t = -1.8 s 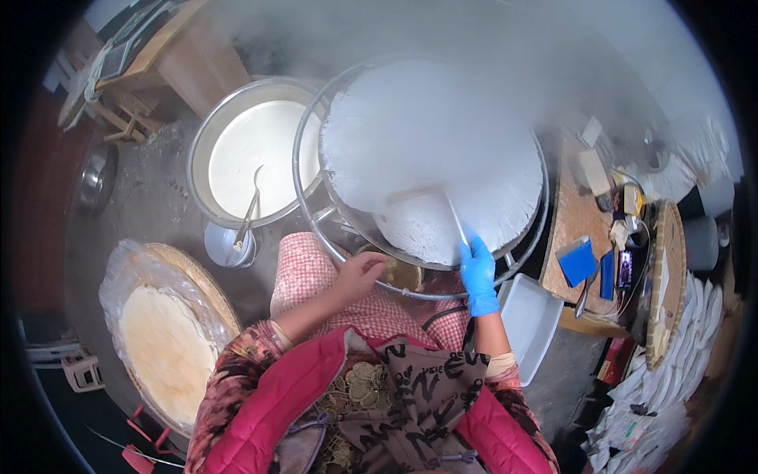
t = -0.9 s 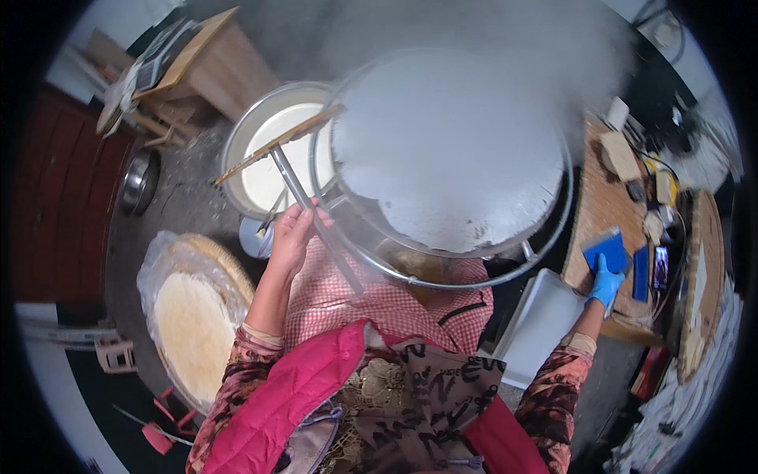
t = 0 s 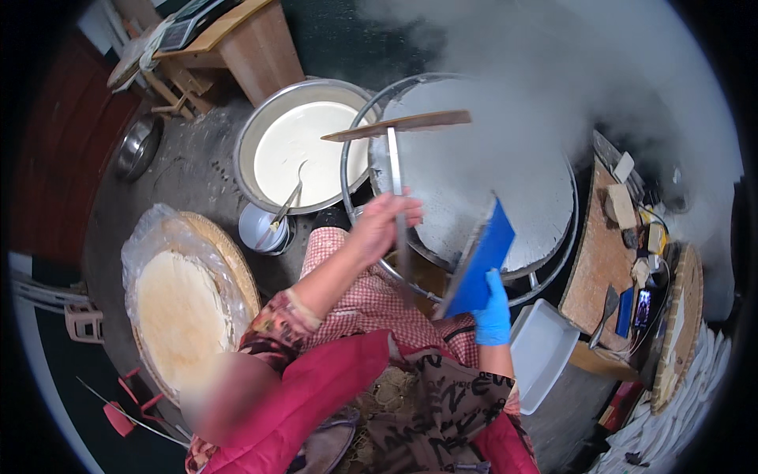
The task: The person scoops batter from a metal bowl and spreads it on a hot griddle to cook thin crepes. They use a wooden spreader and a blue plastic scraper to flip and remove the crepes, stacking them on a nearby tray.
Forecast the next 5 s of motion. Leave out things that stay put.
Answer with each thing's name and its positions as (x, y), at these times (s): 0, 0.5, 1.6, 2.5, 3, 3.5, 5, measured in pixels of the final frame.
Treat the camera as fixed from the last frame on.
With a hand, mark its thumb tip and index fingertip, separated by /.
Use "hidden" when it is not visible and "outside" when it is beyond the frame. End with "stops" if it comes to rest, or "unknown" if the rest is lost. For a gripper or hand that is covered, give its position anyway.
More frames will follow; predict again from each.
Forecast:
T-shaped wooden spreader with metal handle: (394, 166) (552, 189) (515, 190) (460, 203) (487, 221) (512, 217) (503, 210)
large blue plastic scraper: (480, 261) (514, 271) (483, 254) (440, 281) (460, 306) (484, 297) (525, 237)
left hand: (399, 195)/(410, 193) (330, 211)/(327, 201) (351, 210)/(356, 200) (400, 202)/(393, 150) (405, 237)/(421, 196) (415, 307)/(432, 290) (477, 219)/(507, 234)
right hand: (490, 274)/(483, 262) (518, 291)/(521, 273) (493, 276)/(496, 268) (454, 294)/(452, 284) (471, 310)/(468, 301) (504, 308)/(497, 293) (533, 261)/(535, 246)

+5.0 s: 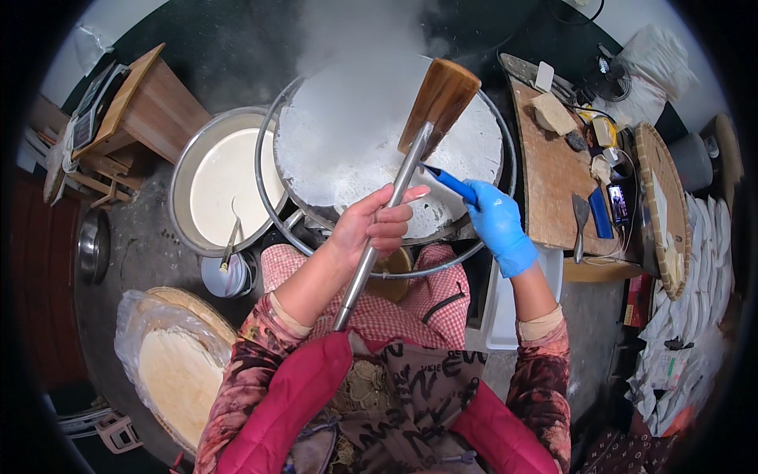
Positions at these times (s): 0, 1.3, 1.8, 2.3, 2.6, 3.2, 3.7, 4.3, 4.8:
T-shaped wooden spreader with metal handle: (409, 166) (309, 161) (313, 155) (300, 154) (298, 153) (302, 159) (283, 165) (268, 169) (273, 167)
large blue plastic scraper: (449, 182) (505, 165) (504, 188) (493, 171) (446, 120) (415, 171) (409, 147) (428, 193) (496, 148)
left hand: (385, 185)/(423, 188) (291, 207)/(325, 197) (294, 202)/(326, 193) (285, 200)/(317, 189) (284, 200)/(316, 189) (287, 205)/(318, 194) (275, 213)/(305, 198) (276, 219)/(296, 202) (277, 218)/(299, 203)
right hand: (471, 202)/(468, 187) (519, 185)/(509, 172) (526, 203)/(514, 192) (513, 193)/(498, 177) (464, 135)/(452, 124) (412, 180)/(408, 176) (421, 162)/(413, 155) (460, 213)/(441, 189) (508, 159)/(503, 150)

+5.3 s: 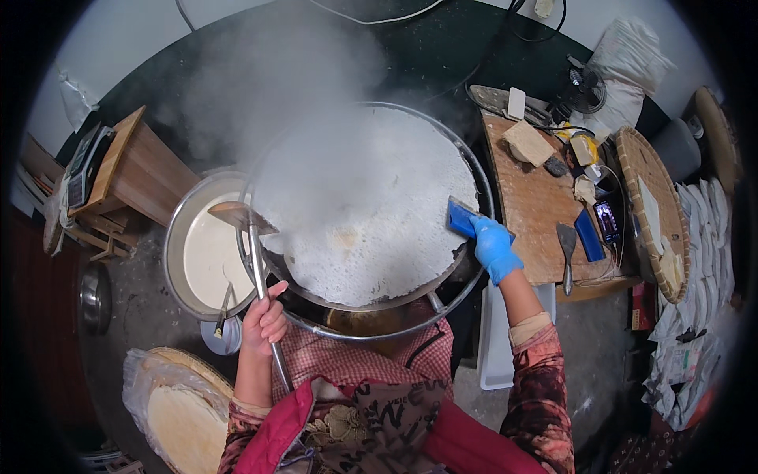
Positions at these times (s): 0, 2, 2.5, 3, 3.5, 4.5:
T-shaped wooden spreader with metal handle: (256, 251) (243, 241) (247, 248) (251, 253) (260, 256) (487, 357)
large blue plastic scraper: (467, 220) (402, 180) (371, 218) (376, 208) (375, 284) (504, 369)
left hand: (262, 299)/(282, 283) (256, 290)/(272, 274) (261, 298)/(278, 280) (266, 304)/(283, 287) (278, 297)/(293, 282) (410, 361)/(412, 360)
right hand: (475, 226)/(472, 222) (398, 171)/(394, 174) (384, 224)/(380, 218) (377, 217)/(374, 213) (392, 294)/(383, 280) (513, 377)/(507, 368)

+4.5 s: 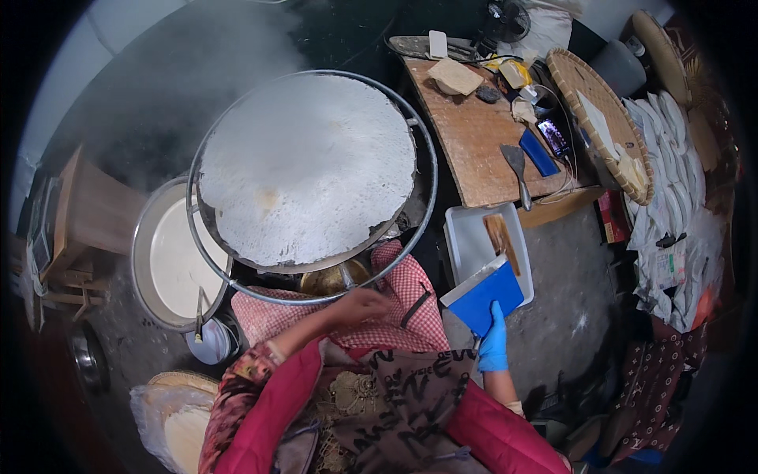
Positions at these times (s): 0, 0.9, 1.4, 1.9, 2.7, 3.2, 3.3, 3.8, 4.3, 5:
large blue plastic scraper: (484, 296) (474, 250) (503, 239) (509, 232) (360, 94) (328, 145) (324, 171) (301, 287) (252, 272) (226, 248)
left hand: (386, 308)/(388, 308) (296, 337)/(292, 324) (283, 353)/(272, 341) (279, 356)/(267, 345) (292, 382)/(291, 376) (267, 344)/(264, 336) (244, 303)/(235, 295) (237, 265)/(244, 267) (303, 290)/(305, 289) (294, 279)/(302, 290)
right hand: (496, 302)/(487, 295) (476, 251)/(479, 247) (510, 239)/(511, 231) (512, 230)/(511, 238) (374, 102)/(365, 92) (344, 153)/(332, 144) (345, 179)/(327, 170) (339, 291)/(311, 279) (279, 276)/(264, 265) (249, 247)/(237, 239)

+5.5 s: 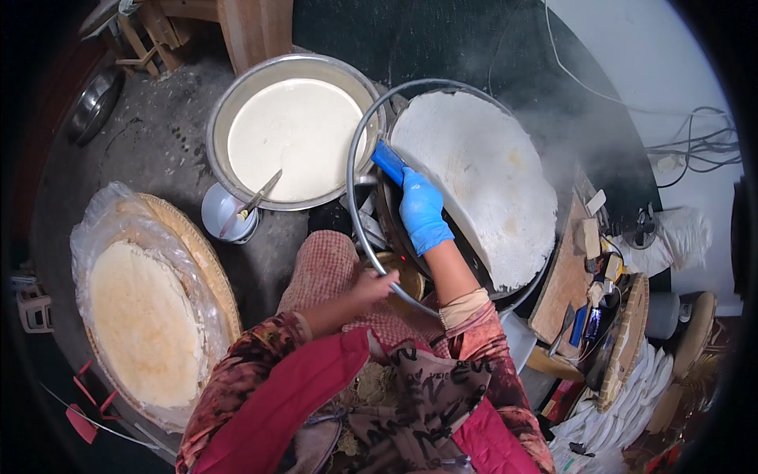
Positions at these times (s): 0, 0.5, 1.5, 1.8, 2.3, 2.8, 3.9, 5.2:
large blue plastic scraper: (390, 162) (396, 144) (450, 143) (476, 145) (499, 179) hidden hidden (530, 232)
thin round crepe: (477, 184) (484, 181) (509, 186) (517, 184) (527, 184) (470, 188) (417, 164) (129, 355)
left hand: (395, 273)/(394, 282) (395, 278)/(393, 286) (399, 299)/(399, 310) (389, 303)/(390, 306) (372, 288)/(376, 288) (384, 182)/(395, 138) (456, 111)/(449, 90) (193, 386)/(183, 377)
right hand: (410, 183)/(406, 171) (414, 165)/(412, 156) (464, 157)/(462, 157) (490, 158)/(489, 156) (504, 194)/(504, 192) (484, 235)/(490, 222) (534, 309)/(540, 297) (528, 248)/(529, 241)

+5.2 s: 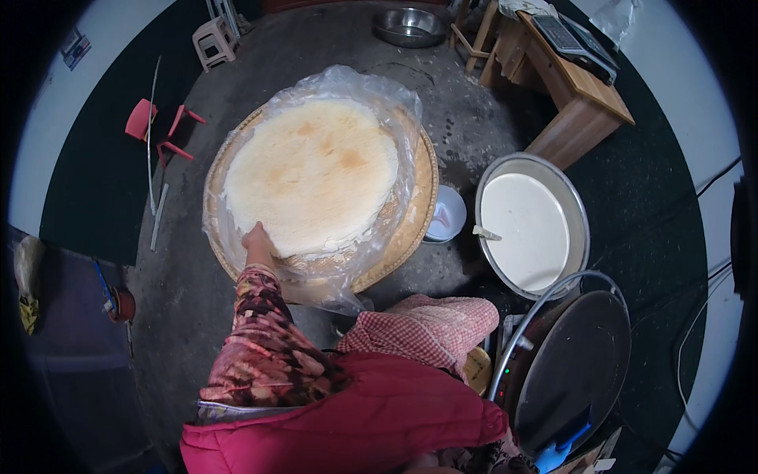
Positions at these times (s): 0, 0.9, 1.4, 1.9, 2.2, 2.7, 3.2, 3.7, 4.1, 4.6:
large blue plastic scraper: (578, 429) (561, 443) (543, 459) outside stops
beige paper tissue: outside outside outside outside outside outside (564, 367) (524, 276) (494, 283) (455, 288)
left hand: (258, 246)/(261, 232) (253, 230)/(250, 237) (294, 206)/(288, 198) (364, 169)/(356, 150) (366, 174)/(352, 149) (345, 188)/(339, 163) (511, 356)/(520, 344) (490, 278)/(492, 283) (459, 308)/(468, 294) (379, 306)/(384, 288)
right hand: (563, 439)/(565, 437) (541, 449)/(554, 445) (522, 468)/(524, 473) outside outside outside (518, 387)/(531, 373) (503, 326)/(508, 315) (468, 306)/(463, 300) (446, 300)/(447, 301)

